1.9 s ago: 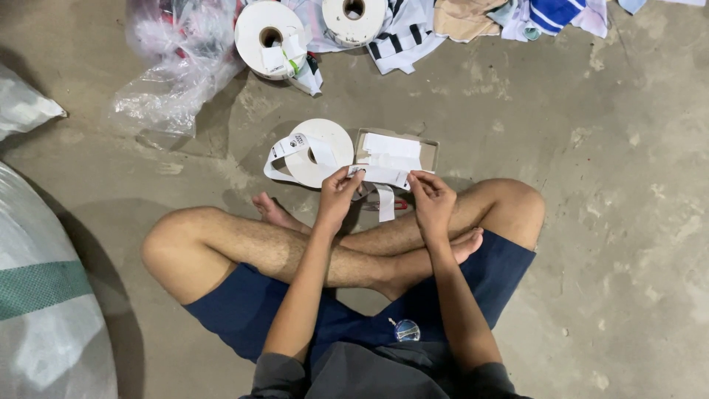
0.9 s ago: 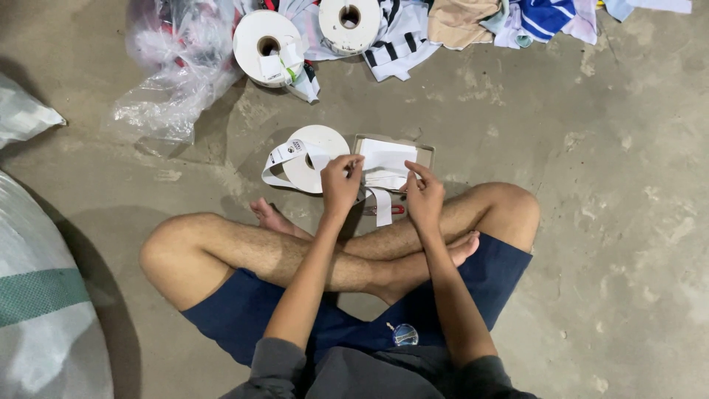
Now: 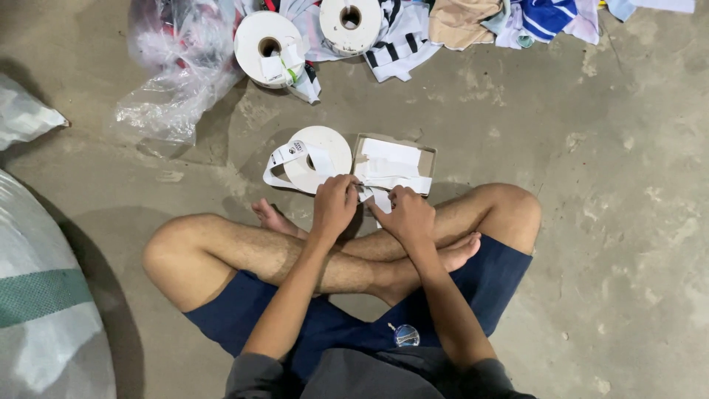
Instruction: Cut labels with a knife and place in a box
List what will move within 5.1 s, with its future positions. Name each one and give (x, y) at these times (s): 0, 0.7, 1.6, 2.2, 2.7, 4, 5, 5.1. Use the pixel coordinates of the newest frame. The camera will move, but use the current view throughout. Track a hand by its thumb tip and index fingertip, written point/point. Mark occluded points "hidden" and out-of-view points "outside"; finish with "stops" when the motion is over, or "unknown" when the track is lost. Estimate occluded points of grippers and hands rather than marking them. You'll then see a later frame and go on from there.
printed white label strip: (284, 162) (296, 184) (312, 206) stops
left hand: (351, 186)/(357, 184) (369, 197)/(371, 186) (374, 207)/(382, 180) (357, 183)/(365, 175) (363, 190)/(370, 167) (368, 183)/(370, 179) stops
right hand: (371, 201)/(392, 203) (404, 188)/(400, 192) (383, 187)/(387, 180) (370, 200)/(373, 183) (382, 187)/(384, 182) (376, 191)/(380, 183) stops

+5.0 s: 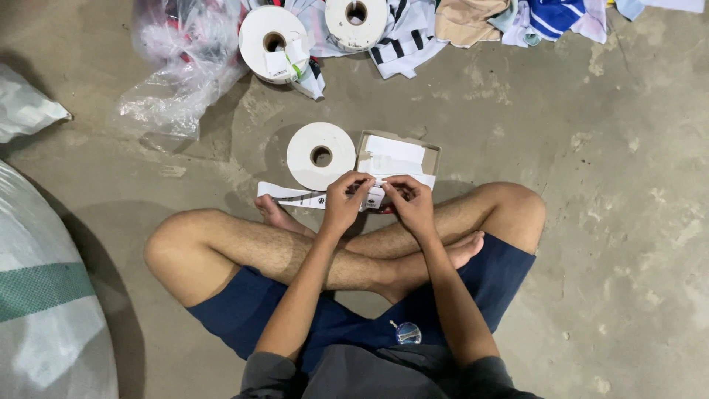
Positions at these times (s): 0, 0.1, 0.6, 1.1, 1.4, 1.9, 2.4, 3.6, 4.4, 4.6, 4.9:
left hand: (372, 179)/(375, 177) (373, 179)/(375, 178) (372, 180)/(375, 178) (370, 177)/(373, 176) (370, 177)/(374, 177) (376, 181)/(377, 182) (370, 175)/(374, 177) (357, 176)/(364, 176) (357, 172)/(362, 174) (366, 177)/(368, 179) (372, 177)/(373, 178)
right hand: (382, 184)/(383, 178) (380, 186)/(381, 181) (384, 183)/(384, 181) (381, 185)/(382, 184) (378, 187)/(379, 185) (382, 187)/(381, 188) (351, 227)/(377, 171) (347, 236)/(362, 178) (357, 215)/(368, 183) (379, 186)/(378, 181) (385, 182)/(382, 180)

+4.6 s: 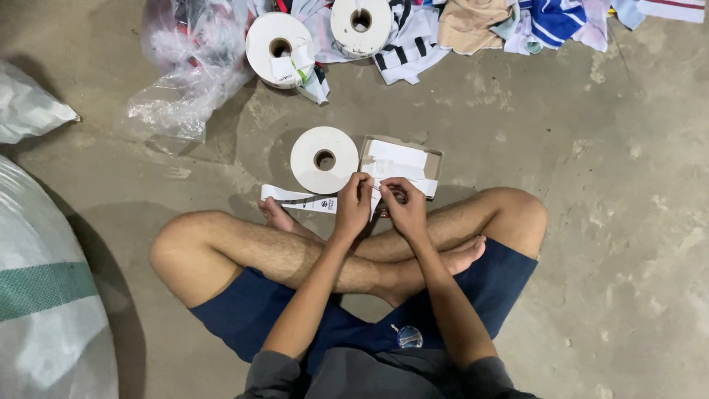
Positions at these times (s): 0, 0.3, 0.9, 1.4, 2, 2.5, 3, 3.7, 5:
red-handled thread snips: (385, 214) (385, 214) (385, 214) (385, 214) (385, 214) (385, 214) (385, 214) (385, 214) (400, 186)
left hand: (369, 178)/(371, 180) (375, 179)/(376, 180) (376, 180)/(379, 177) (382, 183)/(383, 180) (376, 186)/(378, 183) (375, 184)/(377, 182) (381, 186)/(382, 188) (376, 184)/(377, 181) (345, 170)/(347, 171)
right hand: (382, 188)/(381, 183) (388, 183)/(385, 182) (388, 183)/(389, 180) (383, 186)/(386, 180) (385, 187)/(382, 186) (388, 185)/(388, 184) (381, 189)/(384, 185) (387, 185)/(388, 182) (405, 187)/(399, 179)

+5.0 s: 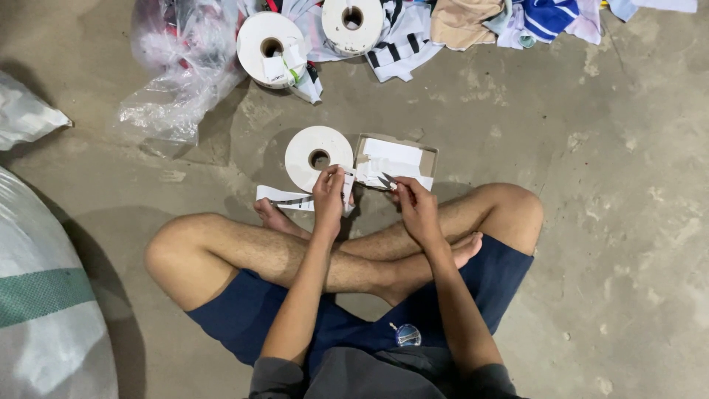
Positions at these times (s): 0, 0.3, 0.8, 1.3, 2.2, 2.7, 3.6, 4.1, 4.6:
red-handled thread snips: (395, 186) (392, 190) (391, 194) (392, 195) (392, 195) (392, 195) (398, 189) (396, 191) (412, 186)
left hand: (340, 171)/(342, 171) (350, 173)/(354, 174) (353, 173)/(355, 172) (352, 173)/(354, 172) (354, 173)/(356, 173) (353, 172)/(355, 172) (368, 182)/(366, 183) (367, 184)/(366, 184) (362, 180)/(361, 179)
right hand: (401, 187)/(394, 179) (380, 196)/(388, 182) (378, 196)/(386, 187) (379, 195)/(387, 187) (378, 194)/(384, 186) (378, 195)/(386, 187) (386, 191)/(396, 184) (385, 191)/(393, 187) (393, 187)/(397, 182)

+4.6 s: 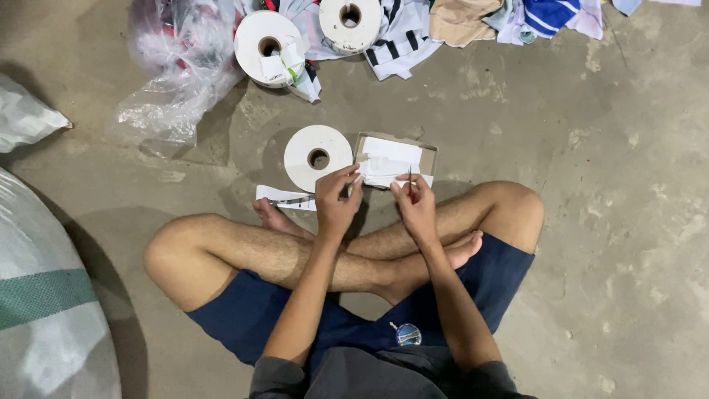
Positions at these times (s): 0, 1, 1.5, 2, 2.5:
left hand: (361, 178)/(360, 178) (381, 187)/(381, 184) stops

